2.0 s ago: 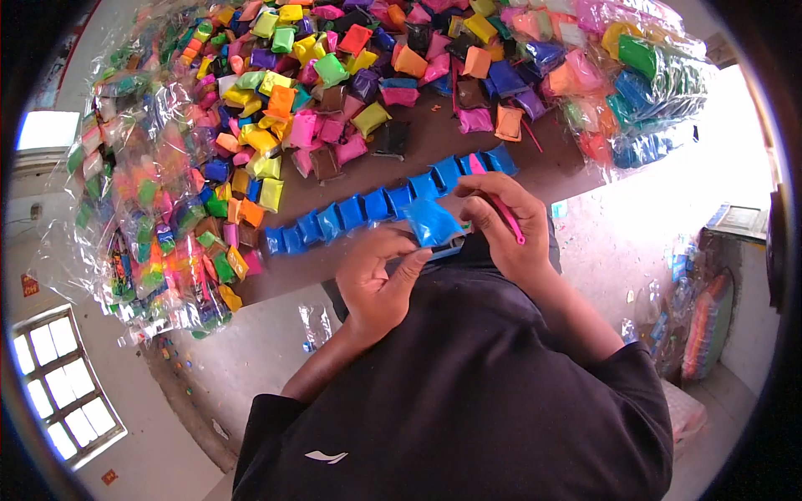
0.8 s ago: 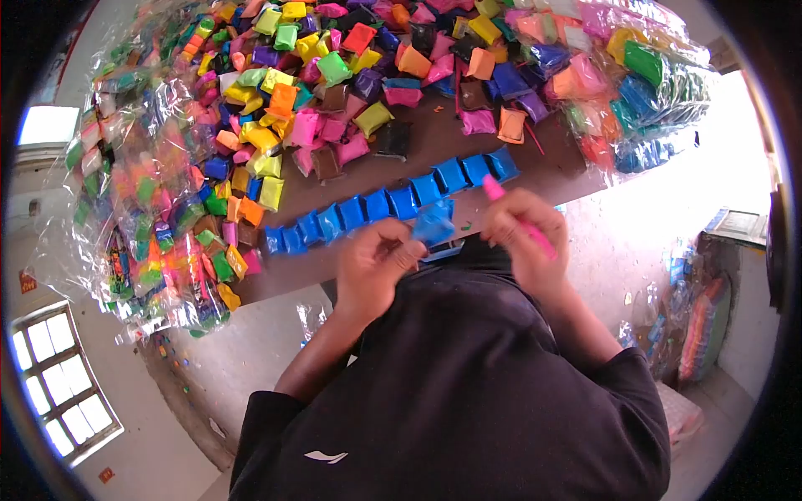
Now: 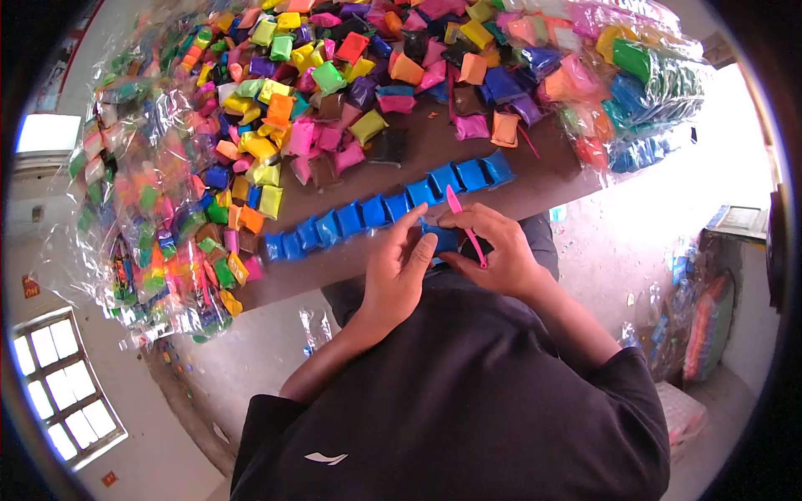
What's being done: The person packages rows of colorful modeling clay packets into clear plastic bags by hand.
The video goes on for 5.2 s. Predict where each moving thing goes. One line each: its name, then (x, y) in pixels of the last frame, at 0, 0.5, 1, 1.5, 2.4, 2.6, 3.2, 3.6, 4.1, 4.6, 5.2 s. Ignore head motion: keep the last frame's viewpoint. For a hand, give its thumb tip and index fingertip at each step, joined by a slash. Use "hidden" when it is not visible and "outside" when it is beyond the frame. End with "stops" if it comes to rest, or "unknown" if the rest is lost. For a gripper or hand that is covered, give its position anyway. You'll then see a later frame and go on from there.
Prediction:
blue clay packet: (440, 238) (472, 219) (533, 169) (523, 156) stops
pink plastic clay knife: (466, 225) (505, 201) (533, 154) (530, 144) hidden hidden hidden hidden hidden hidden hidden
left hand: (433, 240)/(427, 213) (470, 224)/(459, 214) (493, 243)/(488, 232) (362, 258)/(361, 255) (155, 154)/(140, 142) (144, 156)/(133, 142) (122, 148)/(111, 138) (99, 168)/(85, 161) (181, 40)/(176, 33) (183, 11)/(183, 9) (130, 61)/(127, 57)
right hand: (450, 257)/(446, 221) (477, 244)/(489, 192) (537, 186)/(524, 149) (535, 156)/(510, 121) (393, 151)/(381, 130) (410, 160)/(401, 143) (426, 172)/(435, 179) (451, 160)/(453, 157) (528, 180)/(534, 195) (522, 181)/(529, 200) (521, 180)/(528, 196)

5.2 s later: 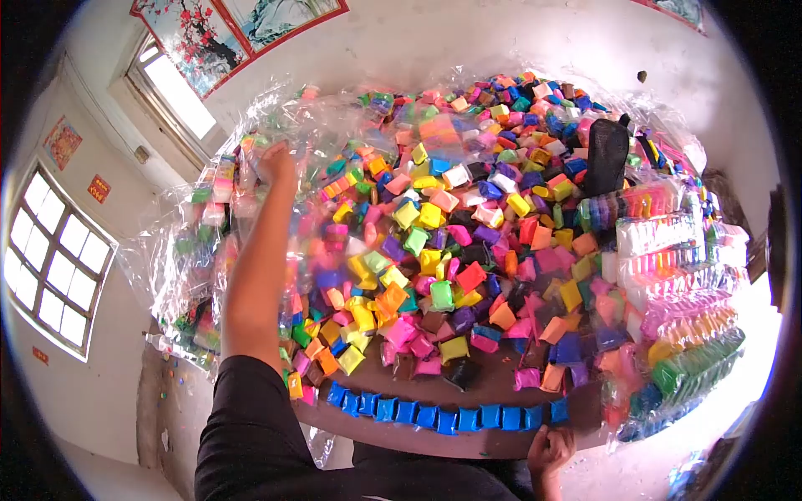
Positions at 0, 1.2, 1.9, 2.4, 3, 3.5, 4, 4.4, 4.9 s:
clear plastic bag: hidden (297, 146) (340, 264) (373, 273) (473, 257) (444, 359) (404, 414) (406, 424) (413, 433)
clear plastic bag: hidden hidden (373, 227) (393, 219) (427, 301) (451, 362) stops
left hand: (286, 148)/(285, 142) (277, 165)/(255, 168) (268, 237)/(282, 237) (281, 263)/(286, 256) (384, 302)/(377, 278) (375, 395)/(376, 391) (401, 433)/(393, 415) (389, 426)/(389, 441) (388, 441)/(400, 435)
right hand: (547, 428)/(547, 441) (523, 442)/(523, 441) (440, 294)/(470, 234) (483, 275)/(486, 277) (500, 301)/(493, 298) (469, 357)/(473, 351) (405, 425)/(414, 405) (431, 410)/(433, 418) (435, 422)/(439, 430)

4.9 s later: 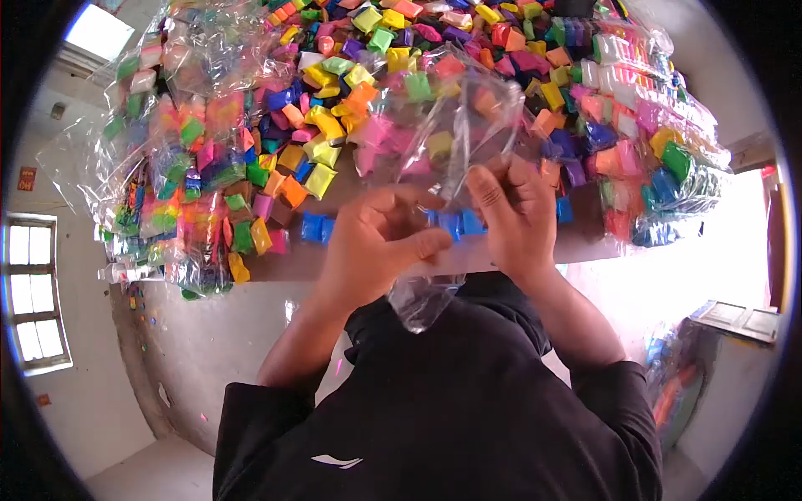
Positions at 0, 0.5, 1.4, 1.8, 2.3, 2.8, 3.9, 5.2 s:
clear plastic bag: (449, 194) (427, 170) (420, 160) (422, 157) (383, 160) (457, 182) (449, 194) (434, 194)
left hand: (420, 212)/(427, 210) (387, 186)/(441, 177) (379, 190)/(439, 166) (401, 203)/(451, 174) (331, 178)/(388, 147) (486, 250)/(493, 216) (383, 198)/(388, 175) (363, 185)/(368, 170)
right hand: (478, 167)/(483, 184) (567, 176)/(560, 149) (455, 201)/(460, 170) (467, 200)/(471, 189) (608, 128)/(616, 115) (529, 172)/(564, 128) (540, 208)/(523, 243) (528, 273)/(515, 282)

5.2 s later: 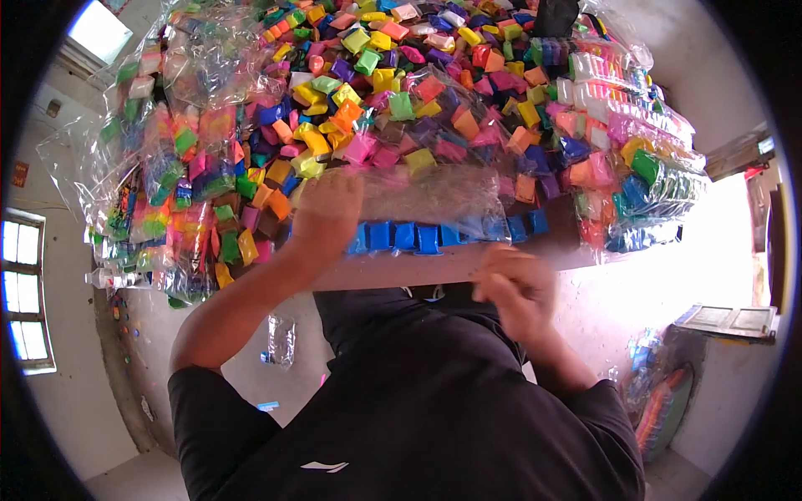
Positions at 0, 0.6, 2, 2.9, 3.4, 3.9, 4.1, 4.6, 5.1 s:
clear plastic bag: (414, 207) (430, 211) (361, 186) (391, 179) (391, 180) (396, 179) (399, 173) (396, 179) (375, 179)
left hand: (347, 197)/(352, 183) (366, 206)/(365, 198) (312, 223)/(312, 215) (348, 192)/(349, 189) (349, 202)/(346, 199) (348, 204)/(345, 203) (347, 200)/(345, 201) (343, 205)/(339, 198) (295, 251)/(290, 223)
right hand: (500, 273)/(489, 282) (419, 219)/(392, 206) (344, 234)/(334, 215) (434, 180)/(425, 175) (440, 180)/(443, 177) (444, 185)/(445, 180) (443, 183)/(443, 180) (439, 182)/(445, 181) (388, 213)/(389, 209)

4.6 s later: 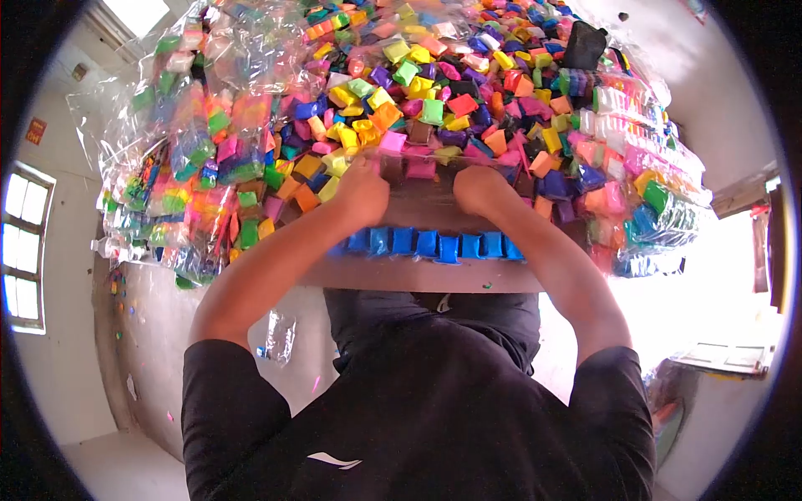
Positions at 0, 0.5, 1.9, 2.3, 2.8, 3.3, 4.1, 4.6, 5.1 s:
clear plastic bag: (424, 188) (409, 183) (392, 181) (406, 189) (414, 184) (412, 192) (402, 186) (397, 186) (408, 188)
blue clay packet: hidden (316, 235) (397, 162) (399, 189) (384, 193) (366, 190) (364, 194) (361, 198) (361, 201)
blue clay packet: (357, 240) (357, 240) (357, 240) (357, 240) (357, 240) (336, 241) (386, 188) (366, 195) (368, 204)
left hand: (370, 206)/(366, 200) (319, 245)/(317, 216) (356, 209)/(337, 172) (369, 213)/(359, 185) (377, 209)/(368, 176) (372, 206)/(366, 176) (362, 210)/(357, 180) (363, 216)/(358, 180) (370, 218)/(361, 172)
right hand: (464, 195)/(468, 195) (418, 218)/(418, 214) (390, 165)/(402, 145) (392, 185)/(403, 184) (378, 186)/(381, 184) (359, 246)/(353, 230) (401, 195)/(394, 176) (384, 187)/(372, 169) (379, 190)/(384, 174)

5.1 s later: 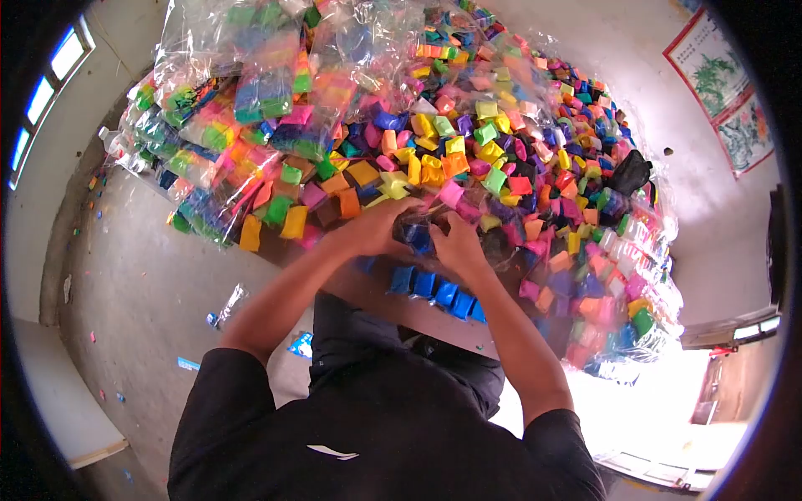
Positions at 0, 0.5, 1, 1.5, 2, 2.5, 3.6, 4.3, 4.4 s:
blue clay packet: (366, 262) (366, 262) (369, 269) (412, 246) (414, 248) hidden hidden hidden hidden
blue clay packet: (422, 240) (407, 239) (403, 239) hidden hidden hidden hidden hidden hidden
blue clay packet: (402, 281) (402, 281) (402, 281) (402, 281) (402, 281) (399, 279) (426, 249) hidden hidden
blue clay packet: (425, 284) (425, 284) (425, 284) (425, 284) (425, 284) (425, 284) (426, 286) (438, 240) (429, 243)
left hand: (411, 252)/(421, 207) (415, 232)/(411, 211) (415, 230)/(411, 210) (410, 228)/(406, 206) (387, 257)/(409, 245) (392, 256)/(415, 243) (409, 264)/(427, 247) stops
right hand: (430, 230)/(437, 217) (431, 236)/(436, 222) (369, 282)/(375, 247) (416, 231)/(429, 235) (431, 239)/(432, 240) (399, 303)/(391, 278) (438, 284)/(437, 276) (443, 237)/(452, 228) (434, 238)/(441, 236)

